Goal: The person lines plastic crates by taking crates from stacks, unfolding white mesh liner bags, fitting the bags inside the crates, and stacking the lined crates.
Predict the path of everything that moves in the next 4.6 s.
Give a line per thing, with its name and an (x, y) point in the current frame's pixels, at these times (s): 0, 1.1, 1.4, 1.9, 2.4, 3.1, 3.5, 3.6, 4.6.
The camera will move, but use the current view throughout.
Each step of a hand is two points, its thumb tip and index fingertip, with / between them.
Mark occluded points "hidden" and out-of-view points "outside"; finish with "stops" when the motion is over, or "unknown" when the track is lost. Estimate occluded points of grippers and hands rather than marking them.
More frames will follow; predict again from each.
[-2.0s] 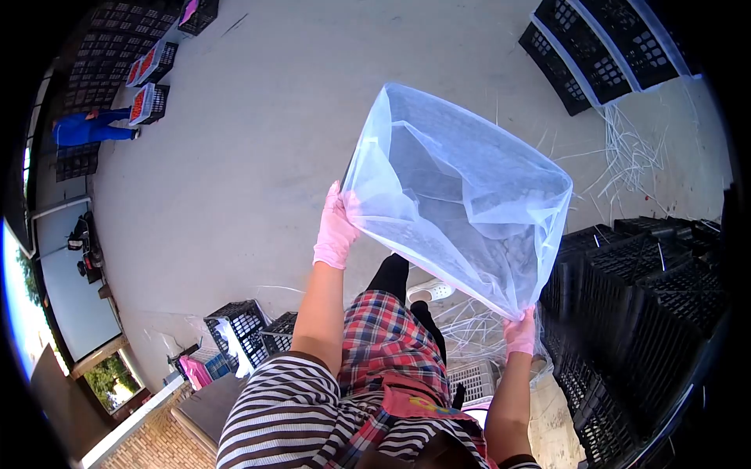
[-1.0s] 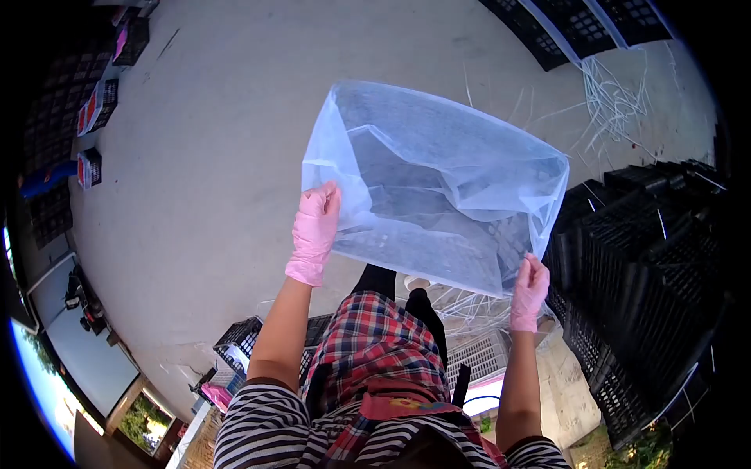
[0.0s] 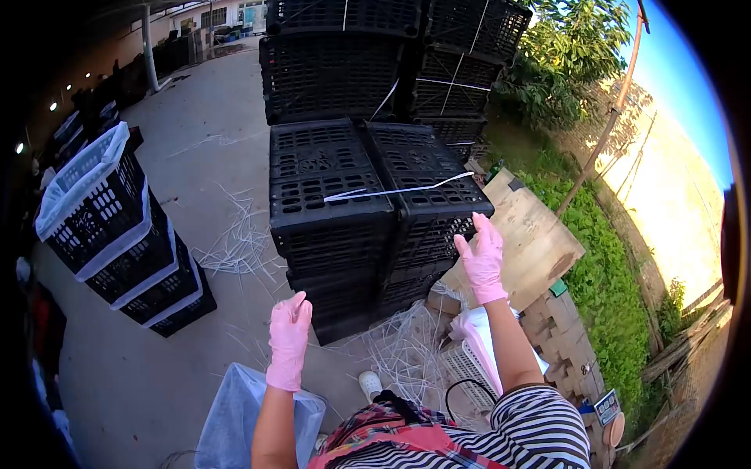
black plastic crate: (326, 188) (266, 215) (278, 219) (285, 228) (186, 281) (223, 387) (228, 403) (238, 407) (241, 411)
black plastic crate: hidden (365, 177) (365, 177) (365, 183) (347, 202) (362, 243) stops
black plastic crate: (428, 188) (431, 181) (340, 211) stops
left hand: (308, 309)/(295, 297) (291, 241)/(292, 203) (233, 196)/(219, 194) (235, 193)/(232, 212) (151, 218)/(150, 245) outside outside outside outside
right hand: (457, 238)/(477, 218) (489, 197)/(501, 201) (394, 203)/(406, 172) (367, 222)/(366, 199) (380, 229)/(371, 206) (221, 355)/(214, 345) outside (293, 463)/outside (277, 414)/(273, 408)

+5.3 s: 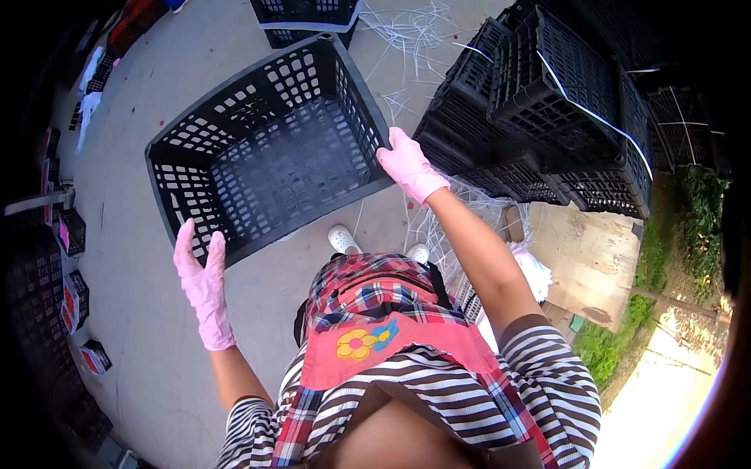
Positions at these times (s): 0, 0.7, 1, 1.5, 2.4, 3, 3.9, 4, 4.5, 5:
black plastic crate: (270, 152) (330, 152) (305, 151) (332, 151) (323, 143) (339, 152) (278, 171) (271, 179) (235, 196) (259, 175)
left hand: (227, 239)/(191, 223) (303, 225)/(286, 220) (281, 212)/(269, 212) (293, 222)/(280, 214) (291, 218)/(286, 206) (297, 217)/(287, 209) (183, 270)/(162, 274) (184, 264)/(172, 267) (208, 282)/(179, 287) (243, 261)/(213, 255)
right hand: (378, 149)/(384, 140) (385, 159)/(394, 156) (410, 185)/(421, 168) (377, 172)/(391, 150) (383, 159)/(393, 142) (386, 165)/(400, 146) (389, 170)/(399, 152) (390, 171)/(404, 146) (386, 175)/(403, 145) (404, 146)/(411, 136)

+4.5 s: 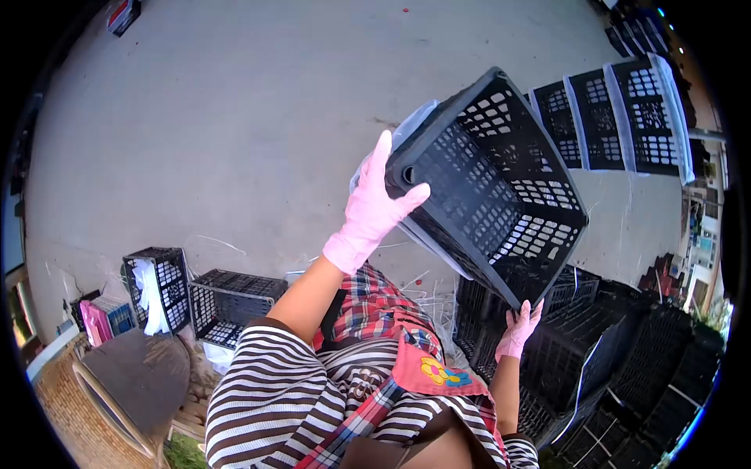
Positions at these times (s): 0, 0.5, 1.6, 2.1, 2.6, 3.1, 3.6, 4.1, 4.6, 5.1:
black plastic crate: (487, 188) (494, 196) (452, 136) (416, 116) (232, 163) (257, 142) stops
black plastic crate: (567, 347) (567, 347) (567, 347) (567, 347) (567, 347) (567, 347) (567, 347) (579, 349) (593, 322) (597, 284)
black plastic crate: hidden hidden (550, 413) (550, 413) (550, 413) (550, 413) (550, 413) (559, 418) (561, 414) (554, 397)
left hand: (419, 191)/(384, 141) (408, 201)/(399, 160) (489, 227)/(490, 243) (377, 267)/(381, 268) (253, 196)/(272, 178) (362, 145)/(359, 147) (540, 357)/(548, 337) (576, 360)/(585, 346) (619, 327)/(627, 316) (631, 317)/(640, 289)
right hand: (528, 302)/(541, 299) (533, 294)/(537, 294) (448, 384)/(444, 377) (392, 360)/(391, 358) (448, 332)/(448, 332) (417, 338)/(416, 337) (535, 414)/(542, 419) (557, 415)/(564, 431) (556, 425)/(562, 439) (542, 314)/(540, 312)

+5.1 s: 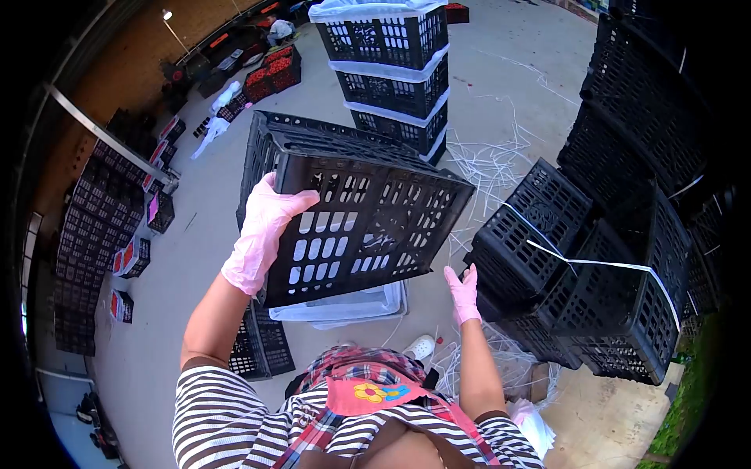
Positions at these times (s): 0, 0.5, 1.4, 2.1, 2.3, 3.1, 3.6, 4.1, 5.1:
black plastic crate: (352, 211) (279, 265) (315, 253) (326, 259) (324, 253) (324, 251) (326, 249) (328, 245) (328, 303)
left hand: (316, 197)/(299, 176) (165, 243)/(173, 241) (232, 277)/(229, 264) (236, 280)/(233, 271) (233, 277)/(227, 267) (222, 287)/(222, 288) (227, 282)/(225, 285) (234, 280)/(231, 277) (230, 329)/(229, 319)
right hand: (447, 270)/(471, 266) (394, 275)/(400, 287) (366, 273)/(374, 272) (372, 282)/(376, 277) (372, 278)/(374, 273) (376, 279)/(378, 268) (370, 278)/(373, 271) (370, 281)/(374, 270) (367, 366)/(371, 343)

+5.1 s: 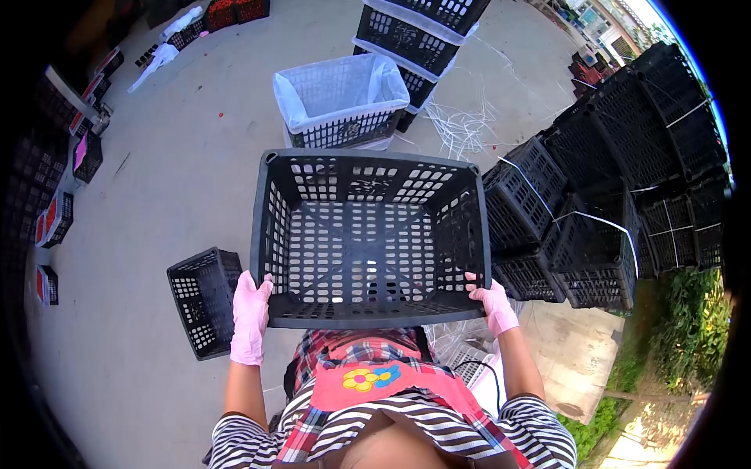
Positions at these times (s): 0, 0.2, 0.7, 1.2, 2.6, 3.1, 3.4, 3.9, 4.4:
black plastic crate: (207, 301) (207, 301) (207, 301) (215, 296) (228, 299) stops
black plastic crate: (370, 240) (366, 256) (340, 258) stops
white mesh liner bag: hidden hidden hidden hidden (492, 388) (503, 383) (505, 361) (432, 325) (381, 304)
left hand: (269, 286)/(263, 270) (287, 286)/(282, 279) (276, 272)/(266, 270) (240, 299)/(234, 300) (408, 368)/(402, 367) (435, 369)/(433, 364) (488, 368)/(484, 365) (330, 344)/(327, 345) (354, 305)/(355, 292)
right hand: (471, 297)/(468, 274) (452, 290)/(448, 276) (388, 278)/(389, 268) (364, 311)/(372, 300) (484, 384)/(486, 387) (492, 382)/(490, 382) (497, 365)/(491, 364) (513, 310)/(509, 306) (391, 318)/(381, 302)

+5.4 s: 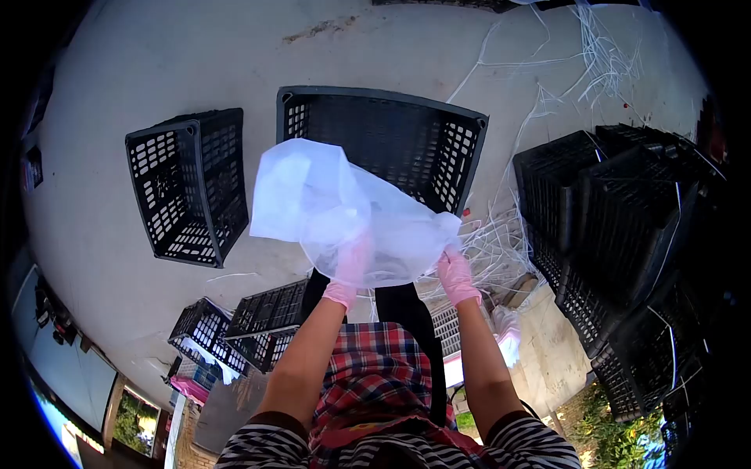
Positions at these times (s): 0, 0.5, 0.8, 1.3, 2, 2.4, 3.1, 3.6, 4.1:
white mesh liner bag: (346, 213) (380, 186) (374, 187) (378, 152) (361, 170) (364, 177) (375, 167) (373, 163) (362, 159)
left hand: (358, 237)/(355, 224) (295, 213)/(295, 203) (258, 192)/(261, 184) (267, 105)/(264, 108) (276, 217)/(273, 220) (270, 221)/(278, 217) (278, 225)/(276, 227) (276, 215)/(274, 211) (236, 186)/(210, 181)
right hand: (447, 243)/(447, 238) (465, 236)/(469, 229) (512, 204)/(509, 197) (493, 131)/(496, 140) (468, 208)/(473, 203) (472, 221)/(465, 224) (463, 224)/(460, 222) (473, 213)/(473, 213) (371, 156)/(376, 152)

